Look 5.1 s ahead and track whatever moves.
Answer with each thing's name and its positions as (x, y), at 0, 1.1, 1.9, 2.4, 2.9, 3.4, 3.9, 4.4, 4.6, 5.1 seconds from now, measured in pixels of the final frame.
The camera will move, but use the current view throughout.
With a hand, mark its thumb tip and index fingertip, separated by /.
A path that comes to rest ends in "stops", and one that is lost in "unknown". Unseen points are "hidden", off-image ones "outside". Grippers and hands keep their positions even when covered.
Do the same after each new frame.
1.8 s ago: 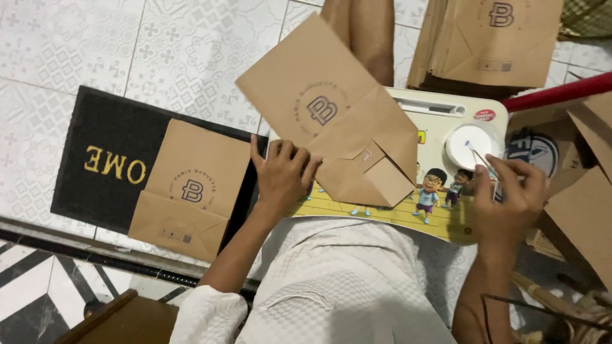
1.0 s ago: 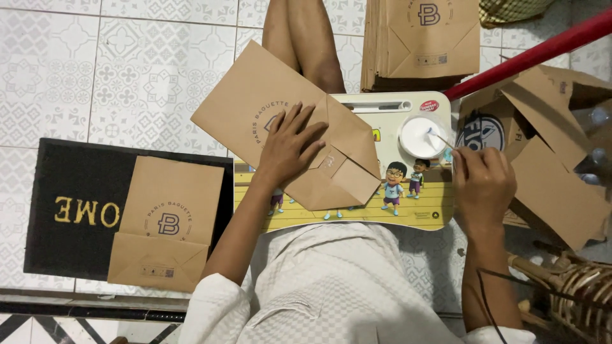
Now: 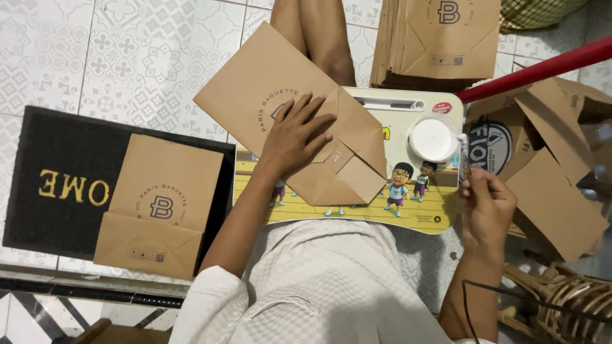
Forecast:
thin glue brush: (464, 162) (391, 201) (383, 207) (400, 201) (367, 197) (379, 188) (363, 197) (382, 185) (366, 199) (372, 183)
left hand: (334, 135)/(334, 117) (333, 135)/(334, 117) (333, 135)/(334, 118) (331, 134)/(332, 116) (323, 125)/(316, 107) (321, 125)/(315, 106) (323, 125)/(315, 106) (323, 126)/(315, 106) (325, 127)/(318, 107) (316, 134)/(333, 116)
right hand: (472, 172)/(470, 174) (403, 209)/(404, 207) (397, 213)/(398, 209) (413, 206)/(414, 204) (377, 205)/(376, 205) (387, 196)/(385, 198) (367, 205)/(369, 208) (390, 196)/(391, 195) (372, 208)/(375, 205) (387, 190)/(388, 183)

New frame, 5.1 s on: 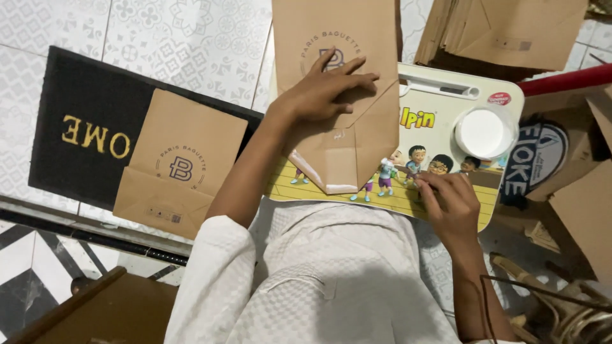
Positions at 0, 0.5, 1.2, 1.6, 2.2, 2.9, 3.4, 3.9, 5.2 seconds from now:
brown Paris Baguette paper bag: (335, 81) (338, 80) (337, 79) (337, 80) (337, 78) (375, 90) (376, 88) (378, 88) (384, 67)
thin glue brush: (404, 172) (387, 179) (376, 193) (402, 170) (404, 166) (494, 161) (493, 150) stops
left hand: (350, 111)/(372, 92) (349, 108)/(364, 82) (350, 109)/(365, 83) (349, 109)/(365, 82) (350, 110)/(366, 83) (382, 123)/(400, 103) (323, 168)/(335, 106) (320, 194)/(356, 130) (338, 134)/(353, 97)
right hand: (420, 182)/(421, 175) (399, 191)/(400, 182) (382, 210)/(389, 196) (408, 182)/(414, 175) (409, 181)/(414, 174) (504, 172)/(509, 166) (486, 168)/(514, 164) (387, 207)/(397, 139) (393, 146)/(408, 108)

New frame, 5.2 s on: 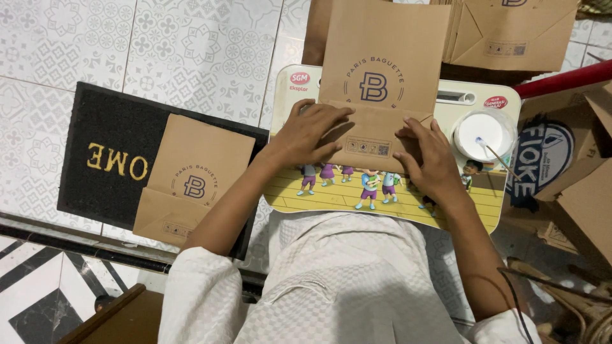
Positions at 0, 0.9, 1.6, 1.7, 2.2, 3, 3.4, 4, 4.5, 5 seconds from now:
left hand: (339, 146)/(352, 110) (390, 168)/(400, 140) (389, 149)/(387, 127) (389, 150)/(389, 126) (384, 141)/(389, 117) (384, 142)/(387, 118) (366, 184)/(368, 156) (372, 164)/(373, 126) (353, 157)/(348, 129) (348, 159)/(347, 131)
right hand: (394, 155)/(406, 118) (394, 157)/(413, 131) (388, 166)/(394, 151) (384, 160)/(392, 144) (394, 162)/(394, 145) (428, 189)/(429, 177) (415, 139)/(408, 125) (392, 99)/(394, 74) (354, 121)/(356, 87) (350, 128)/(340, 73)

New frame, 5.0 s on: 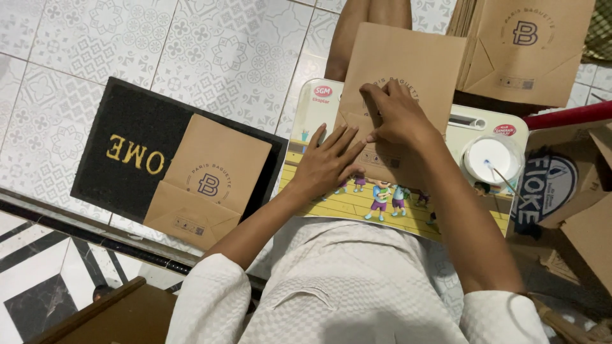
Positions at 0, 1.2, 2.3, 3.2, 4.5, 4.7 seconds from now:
brown Paris Baguette paper bag: (395, 105) (396, 104) (399, 101) (392, 107) (197, 167) (173, 189)
left hand: (365, 170)/(366, 143) (331, 186)/(335, 160) (364, 198)/(361, 172) (365, 203)/(361, 172) (177, 215)/(168, 208) (159, 236)/(150, 233)
right hand: (369, 141)/(364, 90) (371, 139)/(373, 73) (343, 152)/(345, 124) (414, 210)/(412, 190) (258, 105)/(251, 87) (215, 130)/(206, 117)

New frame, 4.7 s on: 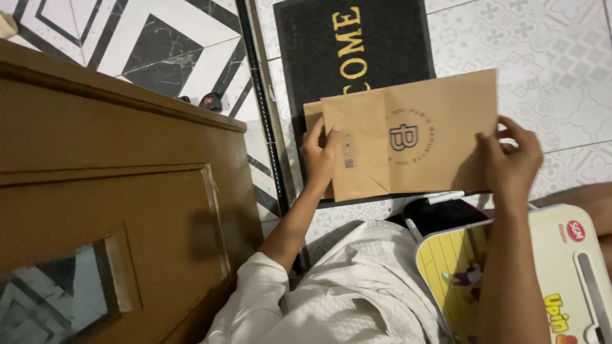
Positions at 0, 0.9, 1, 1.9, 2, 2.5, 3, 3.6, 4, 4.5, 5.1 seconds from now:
brown Paris Baguette paper bag: (413, 136) (442, 154) (440, 165) (481, 204) stops
left hand: (335, 128)/(329, 114) (378, 128)/(374, 112) (390, 133)/(388, 118) outside outside outside outside outside outside/(599, 343) outside outside
right hand: (484, 135)/(496, 117) (492, 180)/(512, 173) (510, 192)/(541, 182) outside outside outside outside outside outside outside outside

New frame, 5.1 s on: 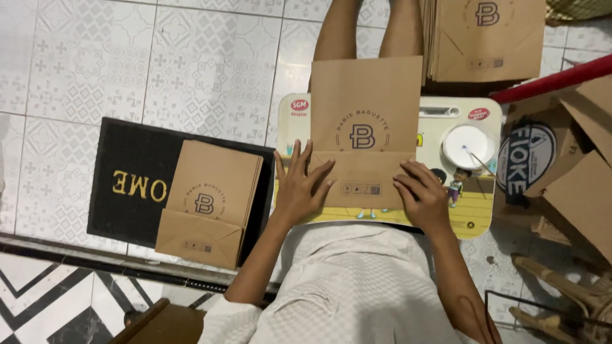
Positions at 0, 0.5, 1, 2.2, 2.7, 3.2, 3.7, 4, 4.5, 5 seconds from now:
brown Paris Baguette paper bag: (363, 136) (372, 134) (366, 157) (408, 130) (408, 130) (390, 128) (351, 131) (357, 130) (367, 127) (371, 128)
plain rectangular cardboard insert: (583, 205) (583, 205) (583, 205) outside (506, 193) (456, 162) (465, 177) (444, 181) (420, 184) (390, 175)
left hand: (333, 181)/(333, 163) (335, 183)/(330, 173) (425, 208)/(431, 198) outside (469, 167)/(470, 155) (335, 166)/(345, 163) (322, 199)/(321, 174) (327, 198)/(327, 157) (332, 202)/(352, 165) (350, 195)/(335, 165)
right hand: (393, 181)/(394, 178) (396, 185)/(405, 184) (512, 204)/(513, 203) outside (536, 221)/(556, 209) (483, 186)/(511, 176) (492, 198)/(510, 197) (481, 195)/(498, 181) (452, 192)/(466, 178) (413, 180)/(428, 165)

